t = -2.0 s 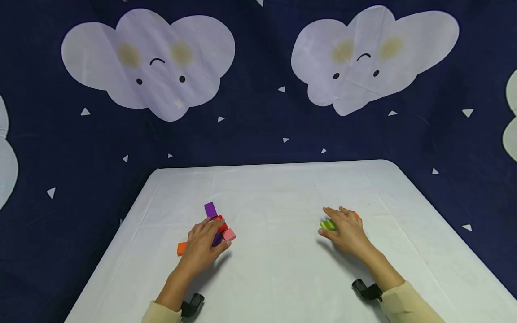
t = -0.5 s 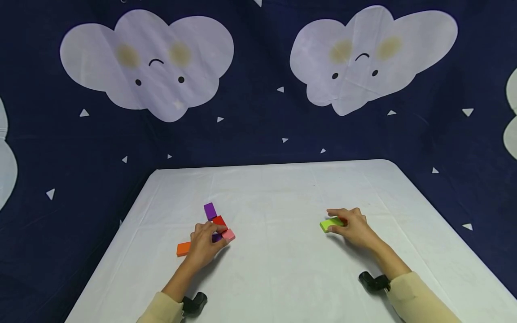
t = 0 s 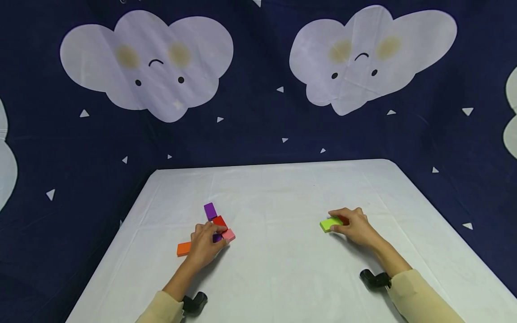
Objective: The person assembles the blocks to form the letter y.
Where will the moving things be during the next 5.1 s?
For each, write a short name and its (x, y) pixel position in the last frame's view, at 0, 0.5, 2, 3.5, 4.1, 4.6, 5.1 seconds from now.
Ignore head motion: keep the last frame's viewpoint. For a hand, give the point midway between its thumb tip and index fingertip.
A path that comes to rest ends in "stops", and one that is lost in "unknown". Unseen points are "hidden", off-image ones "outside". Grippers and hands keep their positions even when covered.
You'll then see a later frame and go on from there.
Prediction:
pink block: (229, 235) (230, 236) (233, 236) (256, 230) (264, 233) (267, 233) (270, 235)
lime green block: (330, 224) (331, 224) (331, 226) (313, 223) (306, 224) (302, 226) (295, 227)
left hand: (227, 236) (231, 237) (233, 237) (258, 232) (266, 235) (268, 236) (272, 238)
right hand: (331, 221) (331, 221) (333, 225) (315, 222) (309, 224) (303, 224) (296, 226)

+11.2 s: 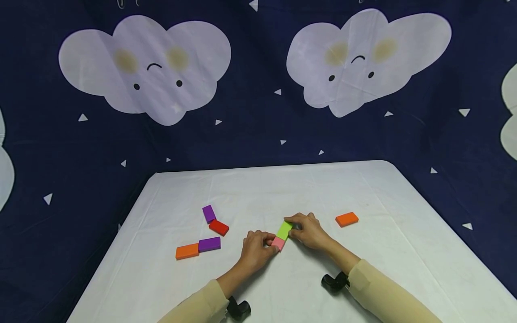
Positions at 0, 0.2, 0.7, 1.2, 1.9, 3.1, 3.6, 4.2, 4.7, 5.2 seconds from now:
orange block: (347, 219) (347, 219) (347, 219) (347, 219) (347, 219) (347, 219) (345, 220) (346, 220) (341, 218) (327, 214)
left hand: (277, 244) (277, 244) (276, 238) (282, 235) stops
right hand: (287, 227) (288, 226) (294, 222) (305, 217) (322, 212) (346, 214) (349, 217) (351, 218) (347, 215) (332, 211)

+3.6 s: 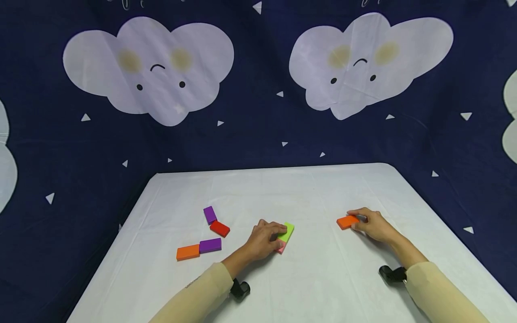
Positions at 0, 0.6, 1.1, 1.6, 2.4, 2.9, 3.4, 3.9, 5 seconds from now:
orange block: (347, 222) (348, 222) (343, 219) (329, 215) (309, 214) (300, 215) stops
right hand: (351, 220) (352, 221) (349, 217) (334, 213) (313, 211) (304, 214) stops

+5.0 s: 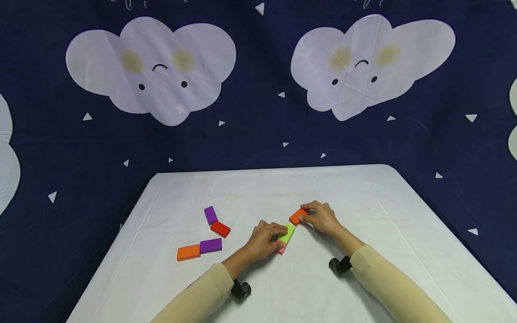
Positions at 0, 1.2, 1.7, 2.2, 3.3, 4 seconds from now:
left hand: (287, 238) (287, 239) (287, 239) (287, 239) (265, 228) (236, 222)
right hand: (302, 212) (297, 214) (297, 214) (297, 212) (290, 224) (287, 230)

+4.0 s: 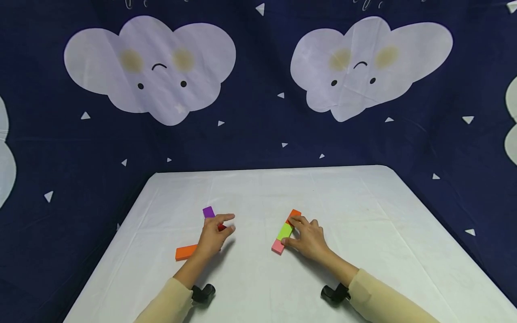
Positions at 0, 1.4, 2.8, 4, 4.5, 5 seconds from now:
purple block: hidden (210, 245) (224, 238) (257, 233) (264, 236) (265, 237)
left hand: (235, 222) (208, 243) (223, 238) (257, 232) (263, 234) (265, 236)

